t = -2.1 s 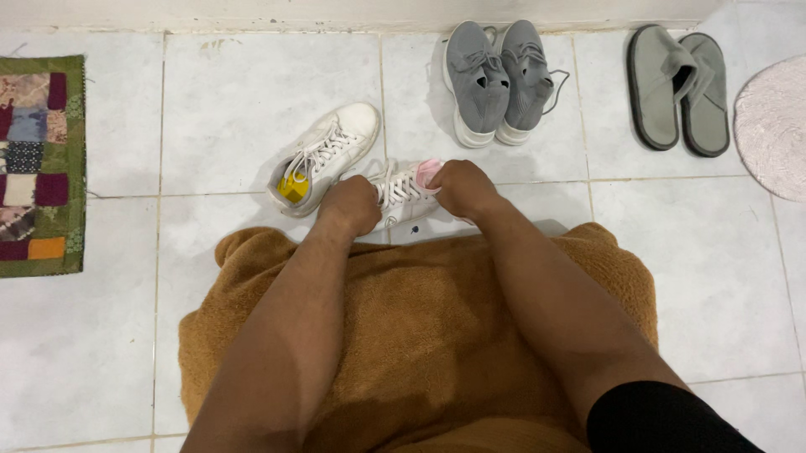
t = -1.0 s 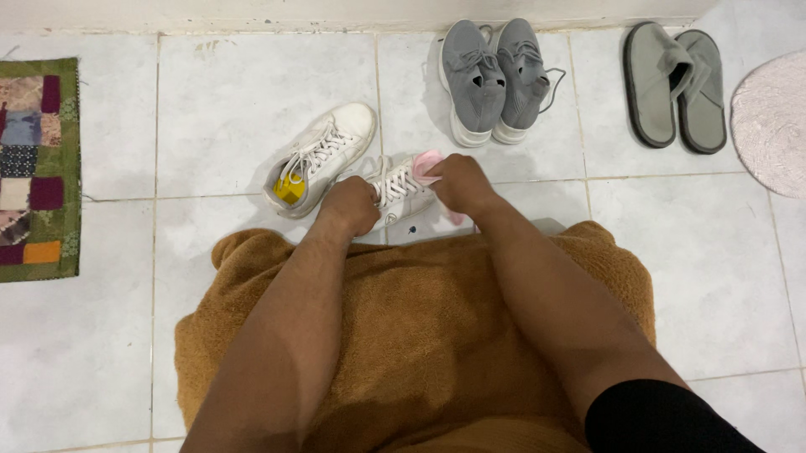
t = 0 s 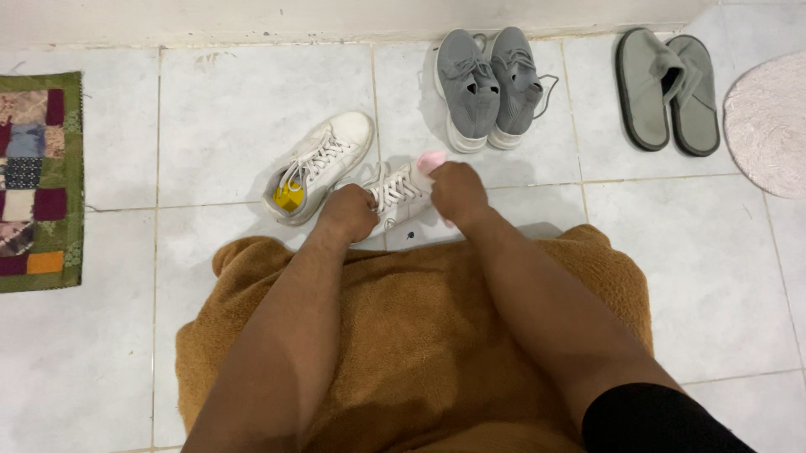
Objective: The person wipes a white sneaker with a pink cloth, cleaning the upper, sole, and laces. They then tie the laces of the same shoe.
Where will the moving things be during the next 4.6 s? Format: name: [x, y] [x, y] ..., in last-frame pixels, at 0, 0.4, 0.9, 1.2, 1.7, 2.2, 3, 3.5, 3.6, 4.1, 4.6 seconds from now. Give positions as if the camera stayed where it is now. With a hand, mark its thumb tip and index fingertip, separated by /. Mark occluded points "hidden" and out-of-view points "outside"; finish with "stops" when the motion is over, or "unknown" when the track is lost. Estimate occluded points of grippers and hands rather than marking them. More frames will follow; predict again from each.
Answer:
pink cloth: [431, 164] [421, 168] [425, 167] [439, 153] [423, 168] [429, 166] [447, 152] [440, 151] [441, 151] [421, 164] [420, 167]
left hand: [376, 221]/[376, 210] [376, 222]/[377, 210] [377, 223]/[378, 215] [378, 220]/[379, 210] [377, 204]/[373, 207] [377, 179]/[378, 186] [412, 262]/[415, 266] [373, 219]/[363, 222] [374, 220]/[365, 224] [373, 211]/[361, 213] [369, 201]/[368, 202]
right hand: [442, 188]/[424, 179] [435, 193]/[422, 187] [437, 188]/[427, 184] [446, 175]/[440, 171] [434, 192]/[420, 183] [433, 193]/[424, 181] [447, 176]/[443, 171] [445, 177]/[435, 169] [445, 178]/[434, 172] [431, 191]/[419, 183] [430, 194]/[416, 185]

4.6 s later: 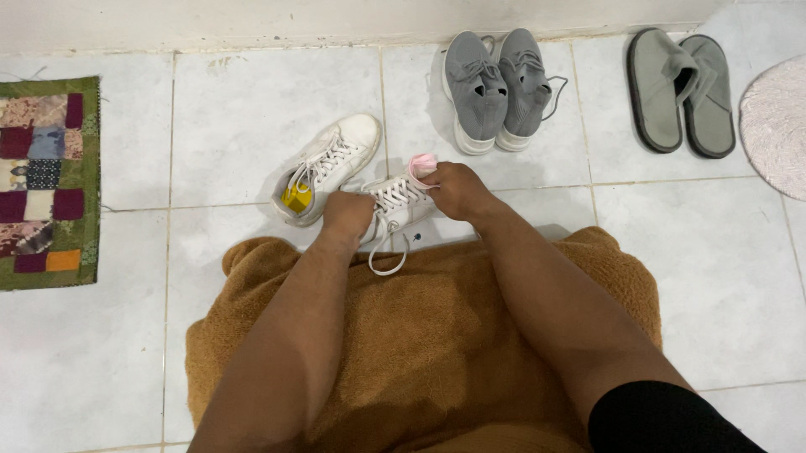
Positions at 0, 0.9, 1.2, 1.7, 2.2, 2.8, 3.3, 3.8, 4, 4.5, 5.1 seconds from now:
pink cloth: [422, 166] [421, 164] [422, 165] [420, 166] [430, 158] [437, 152] [435, 153] [437, 154] [440, 145] [464, 144] [449, 146]
left hand: [371, 200]/[370, 202] [369, 197]/[369, 194] [372, 202]/[370, 204] [367, 199]/[366, 199] [363, 202]/[362, 202] [364, 200]/[364, 197] [366, 203]/[366, 199] [365, 202]/[366, 201] [365, 202]/[366, 202] [367, 196]/[368, 192] [364, 182]/[366, 191]
right hand: [431, 194]/[418, 184] [431, 191]/[416, 183] [431, 192]/[417, 184] [428, 192]/[416, 183] [436, 182]/[426, 172] [448, 176]/[435, 167] [440, 172]/[444, 171] [438, 172]/[439, 167] [445, 174]/[431, 153] [465, 173]/[455, 156] [456, 177]/[443, 159]

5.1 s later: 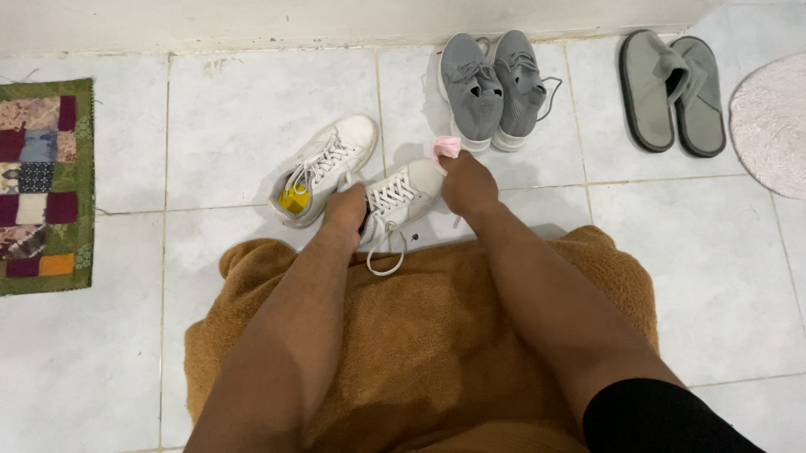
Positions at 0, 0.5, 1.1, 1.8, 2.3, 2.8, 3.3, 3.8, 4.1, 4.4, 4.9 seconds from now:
pink cloth: [446, 147] [432, 159] [400, 173] [454, 148] [426, 158] [382, 205] [445, 143] [422, 153] [423, 155] [431, 153] [432, 150]
left hand: [362, 183]/[363, 193] [380, 195]/[375, 202] [371, 227]/[356, 184] [366, 241]/[363, 187] [385, 232]/[346, 199] [399, 234]/[361, 176] [390, 235]/[375, 178] [398, 226]/[377, 182] [394, 212]/[378, 186] [390, 217]/[372, 187] [388, 220]/[369, 182]
right hand: [454, 178]/[440, 161] [437, 182]/[428, 171] [423, 200]/[398, 180] [460, 180]/[450, 162] [435, 190]/[424, 172] [399, 223]/[375, 212] [450, 173]/[436, 152] [432, 179]/[414, 161] [425, 181]/[415, 164] [429, 179]/[420, 159] [429, 177]/[424, 160]

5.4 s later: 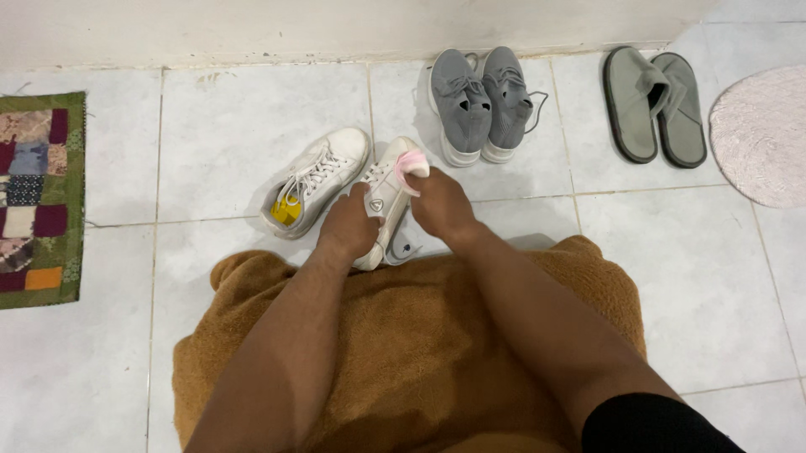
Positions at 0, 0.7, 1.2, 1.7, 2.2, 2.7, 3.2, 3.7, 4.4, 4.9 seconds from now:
pink cloth: [411, 166] [405, 172] [381, 190] [413, 166] [410, 163] [410, 162] [394, 183] [426, 154] [387, 182] [391, 174]
left hand: [381, 223]/[363, 188] [381, 221]/[362, 212] [385, 223]/[365, 197] [370, 212]/[356, 193] [367, 203]/[353, 189] [368, 202]/[339, 201] [370, 202]/[342, 196] [379, 206]/[343, 185] [380, 208]/[345, 188] [376, 212]/[352, 194]
right hand: [418, 194]/[406, 177] [410, 199]/[403, 195] [401, 217]/[383, 198] [417, 191]/[405, 176] [419, 190]/[400, 174] [420, 189]/[402, 170] [407, 215]/[393, 193] [432, 183]/[414, 165] [401, 213]/[388, 190] [410, 202]/[391, 186]

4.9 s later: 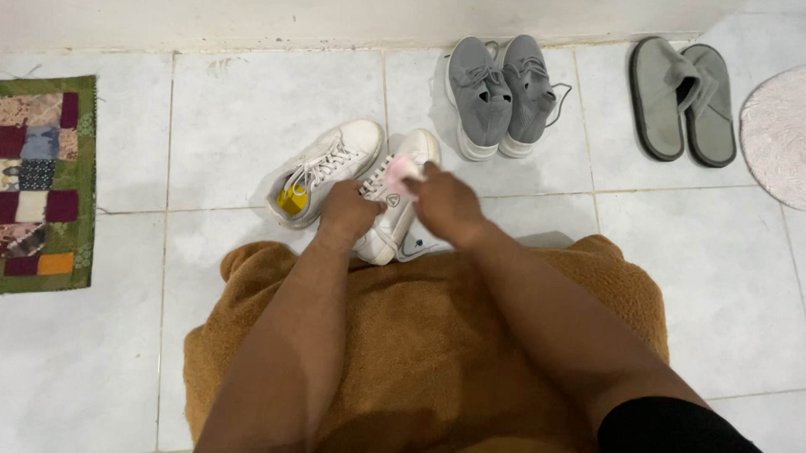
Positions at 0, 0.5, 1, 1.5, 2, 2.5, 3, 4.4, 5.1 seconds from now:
pink cloth: [403, 170] [384, 197] [407, 175] [398, 214] [395, 192] [452, 159] [454, 162] [422, 170] [417, 175]
left hand: [386, 208]/[363, 189] [368, 212]/[363, 186] [368, 213]/[362, 190] [357, 207]/[355, 193] [365, 210]/[361, 191] [380, 221]/[376, 194] [350, 175]/[351, 160] [410, 223]/[390, 190] [381, 217]/[361, 213]
right hand: [422, 198]/[402, 182] [402, 232]/[384, 211] [408, 207]/[401, 182] [420, 241]/[401, 230] [405, 225]/[392, 200] [455, 188]/[446, 169] [456, 191]/[449, 179] [429, 204]/[417, 179] [432, 196]/[420, 185]

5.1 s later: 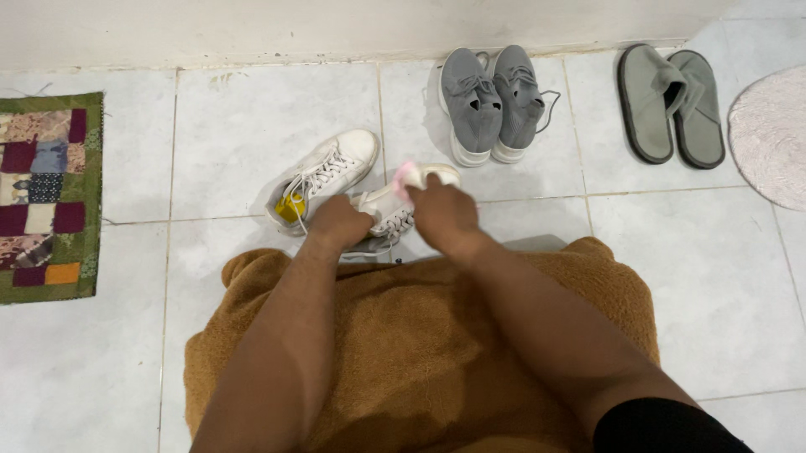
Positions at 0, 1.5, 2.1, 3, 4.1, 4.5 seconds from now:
white sneaker: [388, 214] [408, 200] [410, 199] [415, 197] [400, 214] [376, 221]
pink cloth: [407, 179] [468, 157] [437, 157] [461, 154] [441, 159] [400, 183]
left hand: [373, 220]/[354, 217] [337, 221]/[334, 221] [403, 232]/[384, 186] [352, 219]/[327, 189] [385, 202]/[384, 187] [369, 177]/[377, 173]
right hand: [422, 199]/[411, 188] [469, 183]/[455, 163] [446, 189]/[428, 166] [462, 185]/[452, 160] [446, 189]/[427, 156] [438, 212]/[400, 186]

